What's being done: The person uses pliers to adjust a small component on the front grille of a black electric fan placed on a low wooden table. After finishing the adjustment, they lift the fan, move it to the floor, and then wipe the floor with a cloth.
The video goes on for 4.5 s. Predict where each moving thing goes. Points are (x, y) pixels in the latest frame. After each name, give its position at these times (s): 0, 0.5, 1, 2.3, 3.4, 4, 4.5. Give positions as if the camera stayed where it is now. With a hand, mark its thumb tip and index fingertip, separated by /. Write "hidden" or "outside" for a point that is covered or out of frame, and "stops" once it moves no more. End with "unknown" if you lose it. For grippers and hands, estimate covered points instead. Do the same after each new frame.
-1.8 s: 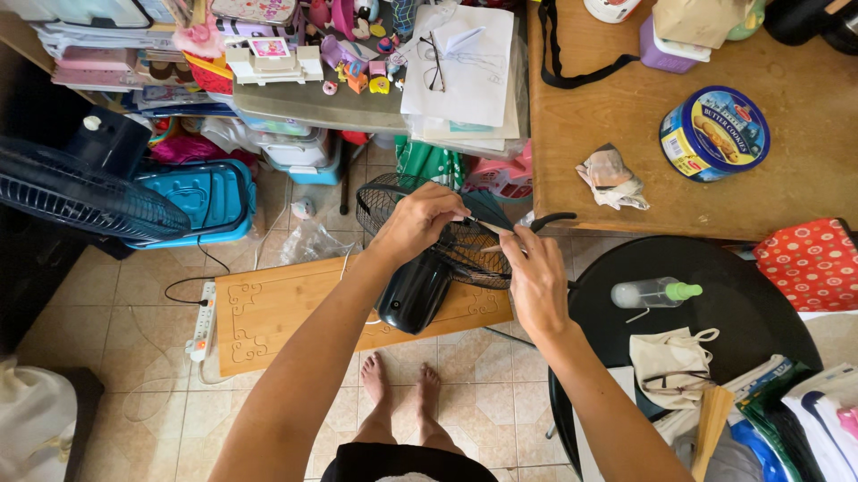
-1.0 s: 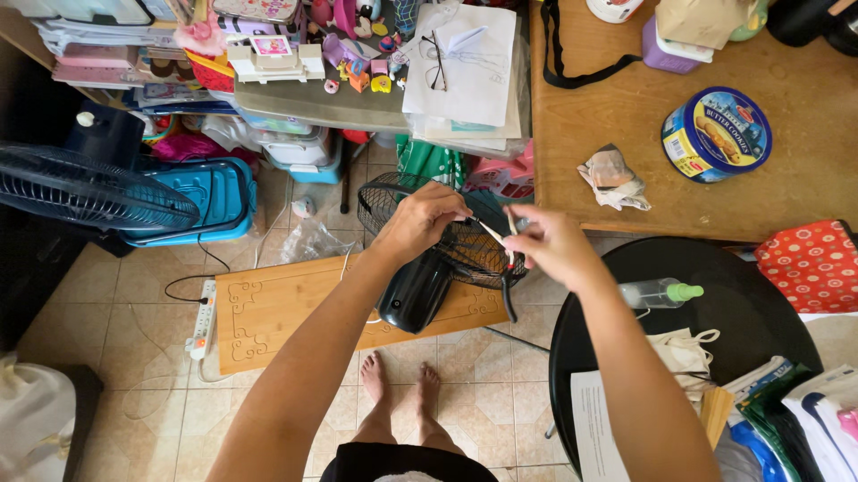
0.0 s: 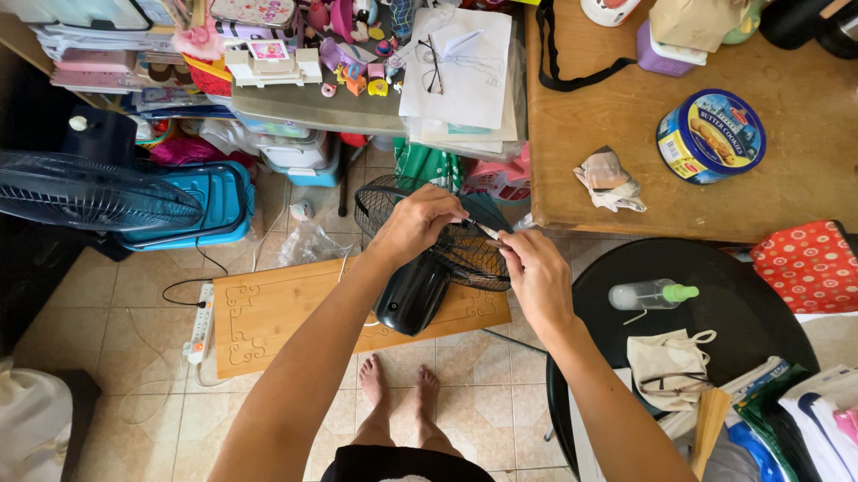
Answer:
right hand: (503, 248)/(503, 236) (502, 247)/(504, 231) (511, 241)/(504, 216) (521, 259)/(499, 225) (510, 236)/(504, 213) (514, 251)/(501, 229) (517, 252)/(498, 226)

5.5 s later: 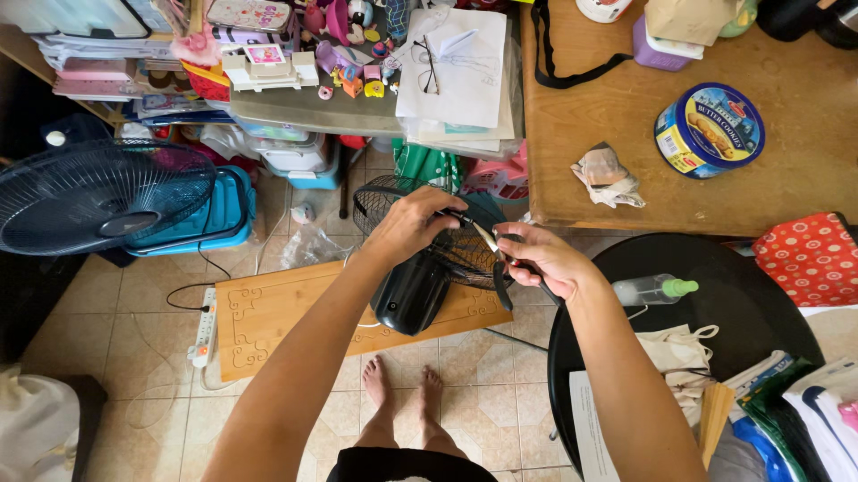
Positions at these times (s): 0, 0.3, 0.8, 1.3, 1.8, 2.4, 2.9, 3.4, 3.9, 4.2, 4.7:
black-handled long-nose pliers: (504, 257) (509, 255) (512, 239) (510, 236) (506, 252) (515, 247) (508, 242) (502, 257) (514, 252) (512, 241) (516, 241)
right hand: (504, 243)/(494, 234) (501, 252)/(503, 238) (515, 258)/(498, 230) (513, 256)/(496, 230) (503, 244)/(498, 224) (513, 255)/(510, 234) (503, 251)/(493, 229) (503, 244)/(499, 213) (510, 253)/(508, 227) (516, 260)/(497, 231) (516, 269)/(492, 231)

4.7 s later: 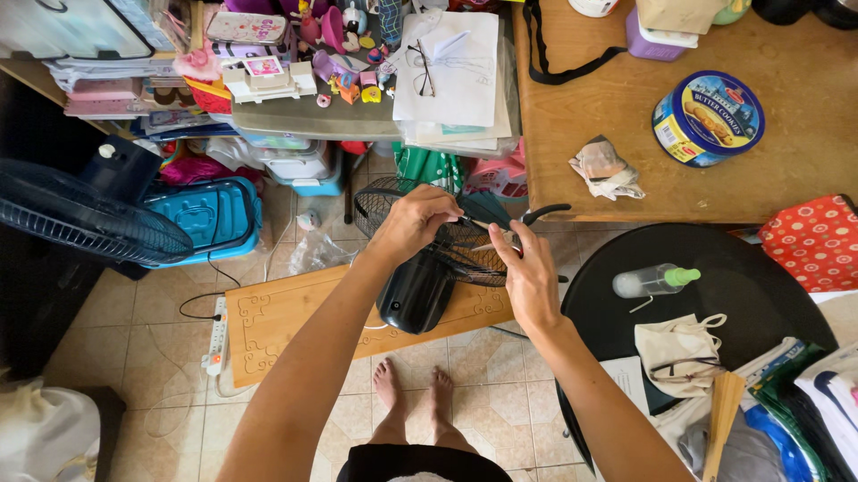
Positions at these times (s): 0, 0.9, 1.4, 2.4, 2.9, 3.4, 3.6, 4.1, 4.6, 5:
black-handled long-nose pliers: (515, 234) (507, 249) (511, 234) (508, 242) (510, 251) (512, 236) (514, 236) (508, 248) (509, 251) (508, 238)
right hand: (516, 263)/(491, 225) (503, 232)/(492, 210) (510, 248)/(498, 225) (505, 242)/(499, 235) (505, 247)/(497, 221) (519, 258)/(497, 226) (520, 258)/(497, 225) (506, 241)/(497, 226) (506, 246)/(503, 212) (509, 248)/(492, 225)

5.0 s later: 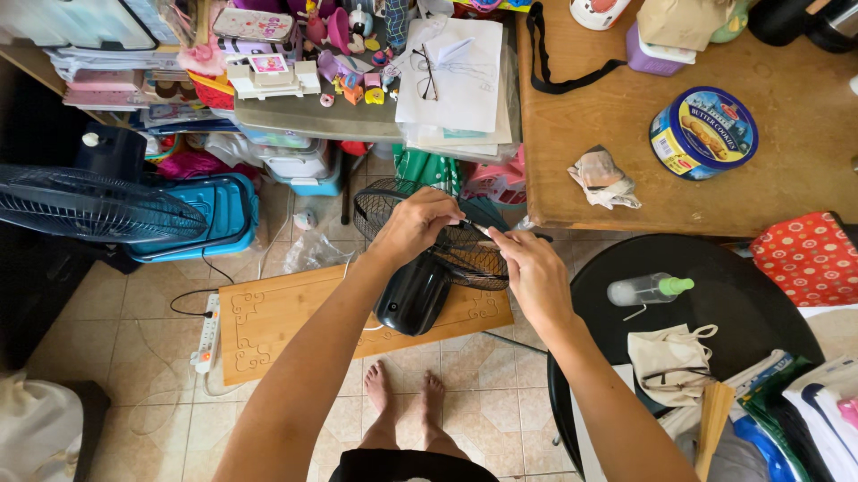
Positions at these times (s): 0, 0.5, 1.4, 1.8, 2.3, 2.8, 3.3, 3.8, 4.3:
black-handled long-nose pliers: (505, 241) (501, 248) (503, 239) (498, 243) (491, 259) (503, 248) (501, 244) (497, 253) (502, 238)
right hand: (506, 251)/(490, 227) (494, 246)/(490, 221) (504, 253)/(487, 227) (497, 251)/(490, 231) (495, 251)/(502, 213) (498, 251)/(495, 232) (498, 247)/(494, 228) (501, 239)/(485, 216) (510, 258)/(488, 228)

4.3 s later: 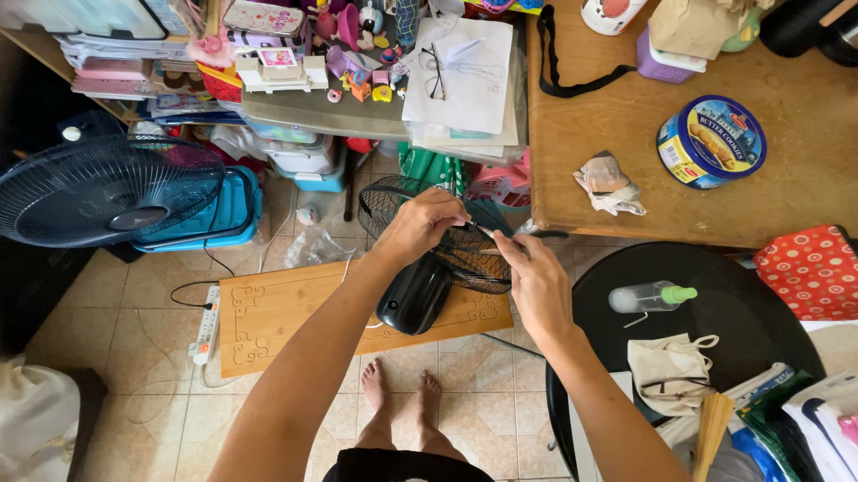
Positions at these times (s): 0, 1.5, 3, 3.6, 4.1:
right hand: (516, 264)/(495, 233) (514, 264)/(508, 237) (510, 247)/(498, 221) (508, 258)/(494, 234) (503, 256)/(493, 234)

